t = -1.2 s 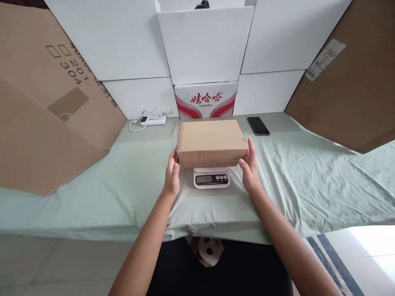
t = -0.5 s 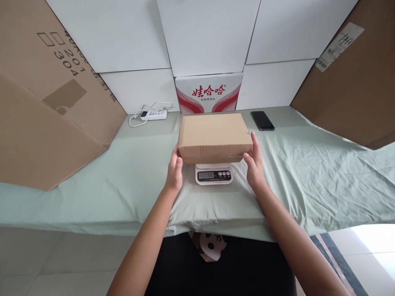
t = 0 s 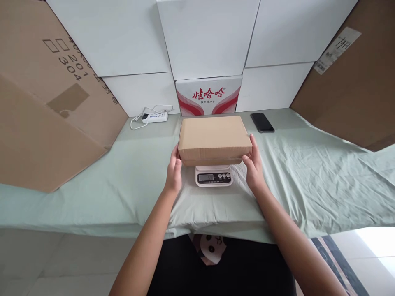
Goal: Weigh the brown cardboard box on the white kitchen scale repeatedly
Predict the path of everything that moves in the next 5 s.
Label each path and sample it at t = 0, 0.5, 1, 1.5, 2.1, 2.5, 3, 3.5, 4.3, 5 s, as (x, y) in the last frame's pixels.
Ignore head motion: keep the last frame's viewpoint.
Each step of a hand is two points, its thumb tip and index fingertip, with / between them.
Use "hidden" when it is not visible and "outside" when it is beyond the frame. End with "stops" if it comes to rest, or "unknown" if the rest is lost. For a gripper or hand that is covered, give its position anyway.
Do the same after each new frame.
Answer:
brown cardboard box: (214, 141) (215, 137) (213, 120) (212, 126) (212, 126) (211, 126) (211, 122) (218, 138) (215, 141) (215, 141)
left hand: (177, 158)/(182, 143) (179, 156)/(185, 142) (185, 129)/(189, 123) (174, 128)/(177, 125) (181, 130)/(183, 126) (185, 131)/(187, 128) (185, 130)/(188, 124) (187, 162)/(187, 143) (158, 154)/(158, 141) (154, 153)/(163, 139)
right hand: (242, 155)/(249, 134) (240, 152)/(249, 130) (229, 130)/(239, 113) (239, 130)/(248, 115) (233, 132)/(238, 119) (230, 134)/(237, 119) (229, 133)/(238, 115) (238, 156)/(255, 132) (274, 144)/(282, 132) (262, 144)/(265, 132)

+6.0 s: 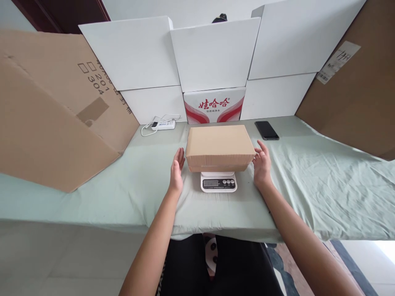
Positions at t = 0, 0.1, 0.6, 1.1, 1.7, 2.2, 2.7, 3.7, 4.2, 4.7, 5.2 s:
brown cardboard box: (220, 148) (220, 148) (220, 148) (220, 149) (219, 118) (219, 133) (218, 133) (218, 133) (218, 133) (218, 130) (221, 144)
left hand: (173, 159)/(181, 147) (174, 160)/(181, 147) (176, 160)/(182, 147) (182, 160)/(191, 148) (181, 130)/(193, 125) unknown
right hand: (259, 150)/(256, 142) (258, 151)/(255, 142) (256, 152)/(251, 142) (253, 155)/(250, 142) (243, 134)/(249, 113) (235, 138)/(242, 125) (252, 137)/(262, 124) (246, 136)/(249, 128) (243, 137)/(245, 128) (237, 138)/(244, 122) (239, 162)/(256, 138)

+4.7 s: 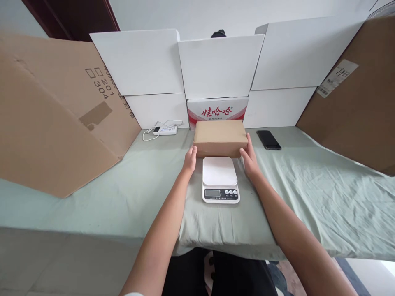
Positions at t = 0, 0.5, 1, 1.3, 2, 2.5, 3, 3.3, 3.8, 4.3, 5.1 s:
brown cardboard box: (220, 138) (223, 152) (223, 156) (224, 156) (224, 156) (224, 156) (224, 155) (231, 133) (222, 140) stops
right hand: (240, 147)/(247, 131) (242, 172)/(260, 148) (239, 175)/(254, 152) (264, 169)/(279, 149) (266, 161)/(271, 147) (264, 161)/(266, 148) (252, 169)/(254, 147) (251, 154)/(262, 130) (236, 147)/(246, 133) (241, 145)/(251, 132) (234, 151)/(240, 134)

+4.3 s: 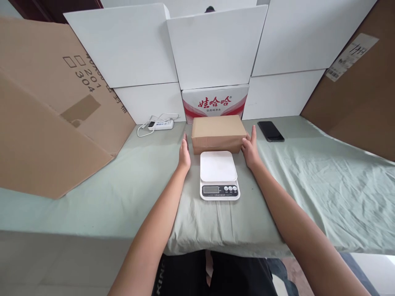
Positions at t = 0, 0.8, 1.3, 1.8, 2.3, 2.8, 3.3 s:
brown cardboard box: (219, 134) (219, 134) (221, 127) (228, 149) stops
left hand: (181, 137)/(184, 132) (189, 138)/(196, 133) (189, 141)/(194, 128) (187, 176)/(196, 154) stops
right hand: (241, 138)/(252, 123) (234, 145)/(240, 126) (235, 143)/(249, 120) (245, 174)/(262, 147) (245, 174)/(260, 148) (244, 173)/(260, 147) (249, 171)/(266, 146)

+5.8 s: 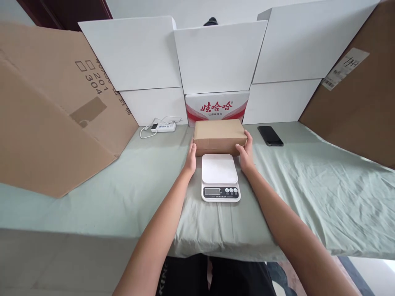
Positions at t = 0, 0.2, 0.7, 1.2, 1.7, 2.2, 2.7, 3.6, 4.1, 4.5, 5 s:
brown cardboard box: (220, 137) (220, 137) (220, 137) (220, 137) (220, 137) (221, 127) (226, 150) (225, 155) stops
right hand: (235, 145)/(243, 130) (251, 142)/(263, 130) (253, 143)/(260, 133) (245, 144)/(249, 134) (236, 147)/(237, 136) (236, 145)/(246, 125) (245, 174)/(257, 150) (245, 173)/(257, 152) (245, 172)/(257, 151) (252, 172)/(265, 150) (255, 169)/(264, 149)

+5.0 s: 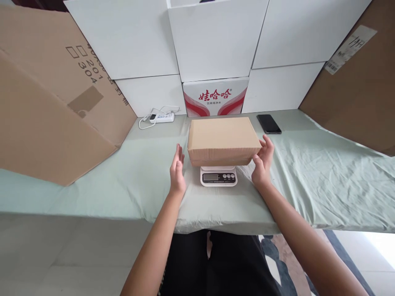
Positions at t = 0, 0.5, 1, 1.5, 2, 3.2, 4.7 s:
brown cardboard box: (223, 141) (223, 141) (223, 141) (223, 141) (222, 116) (218, 126) (219, 121)
left hand: (177, 158)/(179, 143) (179, 159)/(181, 144) (180, 159)/(183, 144) (183, 159)/(185, 144) (183, 130)/(188, 119) (178, 128)/(181, 125) (192, 131)/(195, 123)
right hand: (252, 155)/(261, 135) (252, 154)/(259, 136) (255, 153)/(259, 136) (257, 152)/(259, 134) (247, 135)/(258, 108) (242, 130)/(252, 114) (235, 134)/(248, 113)

